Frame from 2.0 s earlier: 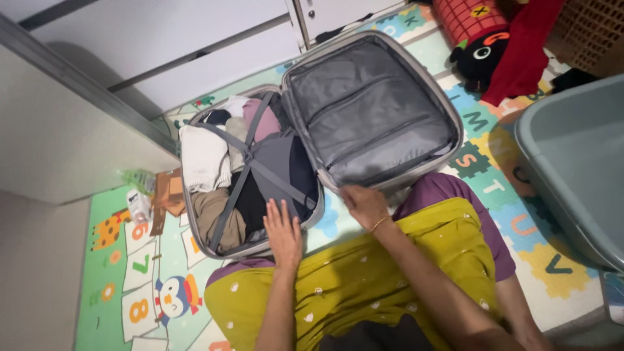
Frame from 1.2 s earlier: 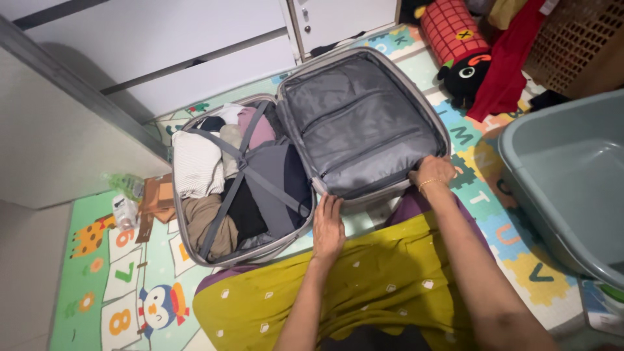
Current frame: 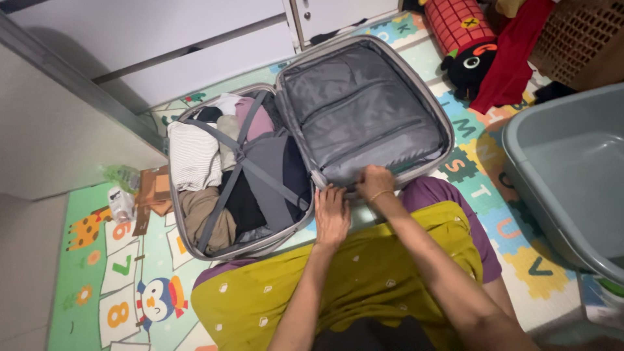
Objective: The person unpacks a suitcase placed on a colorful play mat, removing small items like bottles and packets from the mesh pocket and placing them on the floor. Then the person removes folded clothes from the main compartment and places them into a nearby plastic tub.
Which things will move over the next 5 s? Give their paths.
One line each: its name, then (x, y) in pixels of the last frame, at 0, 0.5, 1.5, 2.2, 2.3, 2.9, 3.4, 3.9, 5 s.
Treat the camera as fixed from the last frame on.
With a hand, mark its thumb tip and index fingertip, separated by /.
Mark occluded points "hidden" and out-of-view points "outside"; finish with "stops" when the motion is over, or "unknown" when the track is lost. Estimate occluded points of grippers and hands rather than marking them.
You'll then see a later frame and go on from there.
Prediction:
gray suitcase divider flap: (365, 115) (368, 112) (368, 111) (366, 113) (365, 112) (357, 106) (347, 120) stops
left hand: (346, 202)/(343, 187) (347, 201)/(343, 183) (415, 158)/(424, 138) (417, 151)/(424, 140) (416, 152)/(422, 141) (409, 130)/(407, 120) (362, 83)/(355, 71) (365, 80)/(356, 67) (366, 86)/(359, 73)
right hand: (358, 183)/(361, 180) (342, 187)/(342, 181) (451, 135)/(447, 128) (443, 132)/(442, 127) (437, 121)/(435, 116) (399, 59)/(396, 56) (381, 46)/(381, 43) (365, 40)/(362, 38) (381, 45)/(384, 44)

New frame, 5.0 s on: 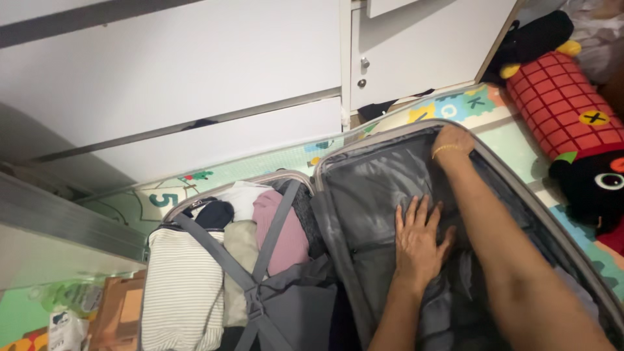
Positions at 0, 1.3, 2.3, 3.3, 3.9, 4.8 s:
gray suitcase divider flap: (405, 244) (454, 270) (455, 314) (284, 274) (277, 282) (284, 277)
white patterned small garment: hidden hidden hidden (396, 319) (396, 319) (366, 216)
left hand: (453, 229)/(439, 202) outside outside outside outside (359, 224)/(347, 212)
right hand: (446, 135)/(449, 133) (416, 313)/(414, 278) outside/(525, 348) outside outside (361, 228)/(367, 217)

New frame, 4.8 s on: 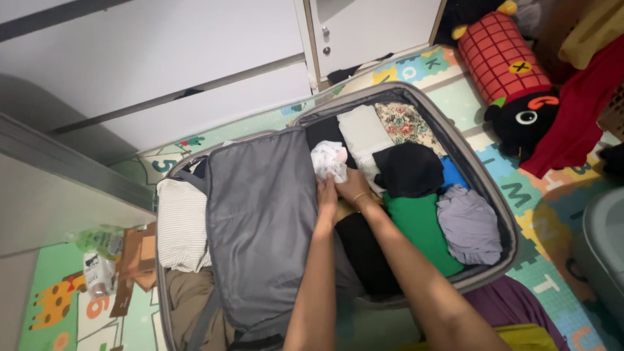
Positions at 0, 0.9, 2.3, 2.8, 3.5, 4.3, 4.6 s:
white patterned small garment: (330, 161) (345, 198) outside outside outside hidden hidden
small black garment with strap: (409, 170) (390, 174) outside outside outside (599, 263) (568, 260)
gray-blue plastic tub: (607, 249) (607, 249) (607, 249) outside outside stops
left hand: (329, 174)/(321, 168) (343, 198)/(341, 190) outside/(605, 278) (588, 296)/(575, 264) (606, 312)/(619, 256) (586, 310)/(573, 277) (553, 289)/(541, 262)
right hand: (332, 179)/(338, 171) (393, 169)/(400, 175) outside outside outside/(604, 247) (533, 255)/(554, 226) (535, 250)/(550, 227)

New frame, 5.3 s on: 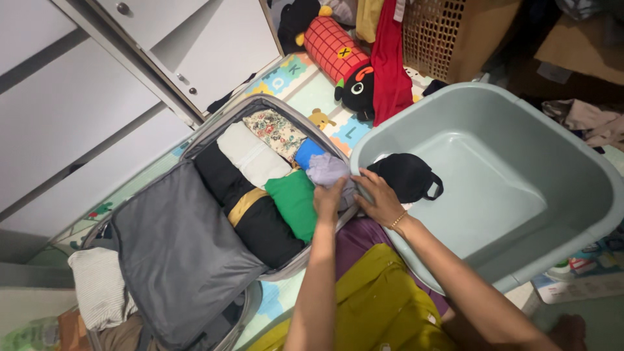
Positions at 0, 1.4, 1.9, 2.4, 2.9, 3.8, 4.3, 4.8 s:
lavender folded garment: (331, 175) (404, 171) (427, 222) (445, 240) (429, 223) (417, 210) (412, 215) (411, 213)
left hand: (343, 179)/(328, 179) (396, 175)/(373, 172) (411, 226)/(409, 211) (419, 232)/(421, 205) (420, 221)/(416, 186) (413, 239)/(405, 228) (409, 237)/(399, 225) (409, 239)/(404, 221)
right hand: (354, 198)/(352, 177) (415, 179)/(405, 166) (427, 216)/(420, 220) (444, 240)/(439, 242) (421, 225)/(431, 205) (409, 225)/(396, 195) (405, 217)/(391, 190) (405, 216)/(389, 188)

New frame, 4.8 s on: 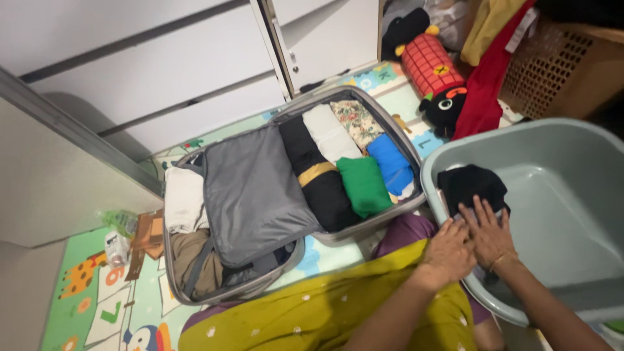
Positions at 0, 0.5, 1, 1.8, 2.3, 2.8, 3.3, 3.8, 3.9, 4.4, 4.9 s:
lavender folded garment: (480, 234) (496, 244) stops
green folded garment: (364, 185) (364, 185) (364, 185) (365, 187) (356, 195) (370, 195) (435, 193) (531, 197) (549, 205) (538, 242) (532, 240)
left hand: (474, 255)/(472, 237) (467, 256)/(459, 223) (369, 210)/(352, 193) (357, 199)/(356, 199) (352, 196)/(356, 193) (361, 190)/(370, 189) (427, 183)/(424, 180) (515, 251)/(509, 245) (514, 261)/(503, 233) (503, 268)/(509, 245) (496, 277)/(503, 251)
right hand: (470, 238)/(462, 205) (462, 211)/(461, 198) (401, 211)/(410, 187) (362, 192)/(367, 184) (363, 192)/(360, 198) (376, 187)/(369, 189) (444, 187)/(439, 181) (544, 193)/(536, 188) (561, 199)/(555, 195) (545, 234)/(535, 239) (530, 220)/(536, 203)

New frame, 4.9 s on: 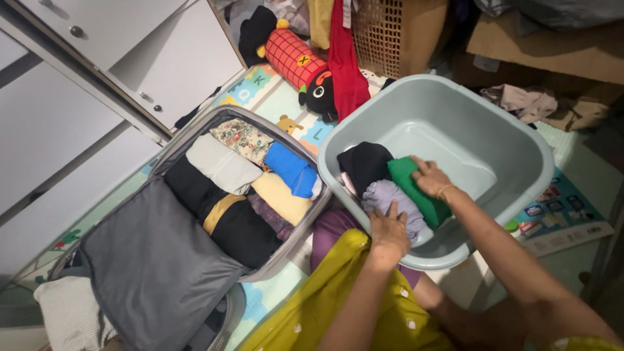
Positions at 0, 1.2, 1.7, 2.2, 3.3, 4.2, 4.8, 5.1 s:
black garment with gold stripes: (241, 230) (241, 230) (241, 230) (237, 220) (250, 220) (270, 209) (287, 218) (282, 232)
left hand: (404, 240)/(401, 213) (363, 222)/(345, 199) (261, 244)/(244, 227) (239, 233)/(216, 232) (224, 242)/(222, 231) (255, 234)/(254, 223) (248, 247)/(219, 251) (238, 257)/(223, 252)
right hand: (413, 174)/(412, 156) (331, 192)/(327, 172) (250, 228)/(252, 214) (237, 230)/(251, 206) (243, 230)/(249, 214) (260, 250)/(259, 226) (253, 293)/(251, 252) (310, 197)/(320, 176)

